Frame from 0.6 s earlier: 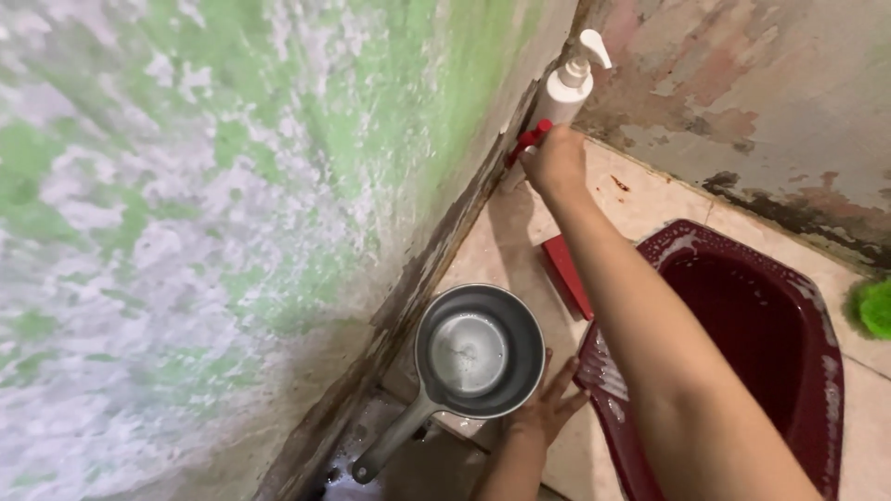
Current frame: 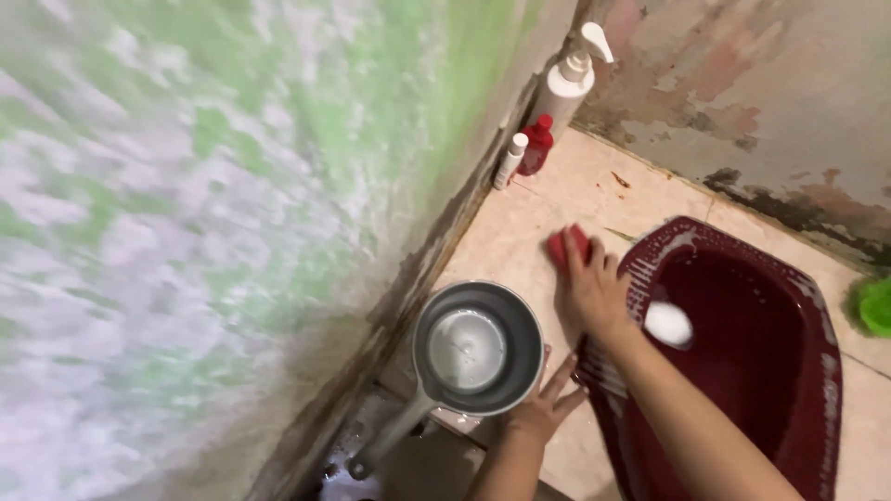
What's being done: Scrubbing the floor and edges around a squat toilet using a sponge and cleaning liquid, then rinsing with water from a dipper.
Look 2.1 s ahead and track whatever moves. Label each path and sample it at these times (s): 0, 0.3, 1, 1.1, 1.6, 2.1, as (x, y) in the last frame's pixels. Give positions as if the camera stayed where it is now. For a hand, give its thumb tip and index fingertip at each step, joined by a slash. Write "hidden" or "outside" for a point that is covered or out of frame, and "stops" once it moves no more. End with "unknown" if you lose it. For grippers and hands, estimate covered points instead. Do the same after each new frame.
red scrubbing sponge: (571, 252) (493, 228) (487, 267) (531, 247) (526, 336) (447, 367)
gray plastic water dipper: (476, 351) (476, 351) (476, 351) (476, 351) (429, 365) (514, 328)
left hand: (548, 414)/(582, 397) (555, 421)/(579, 393) (521, 390)/(511, 355) (472, 379)/(452, 368) (395, 370)/(377, 385) (475, 321)/(444, 339)
right hand: (558, 276)/(575, 227) (511, 245)/(522, 203) (508, 283)/(507, 250) (517, 281)/(518, 242) (523, 363)/(528, 332) (450, 394)/(447, 363)

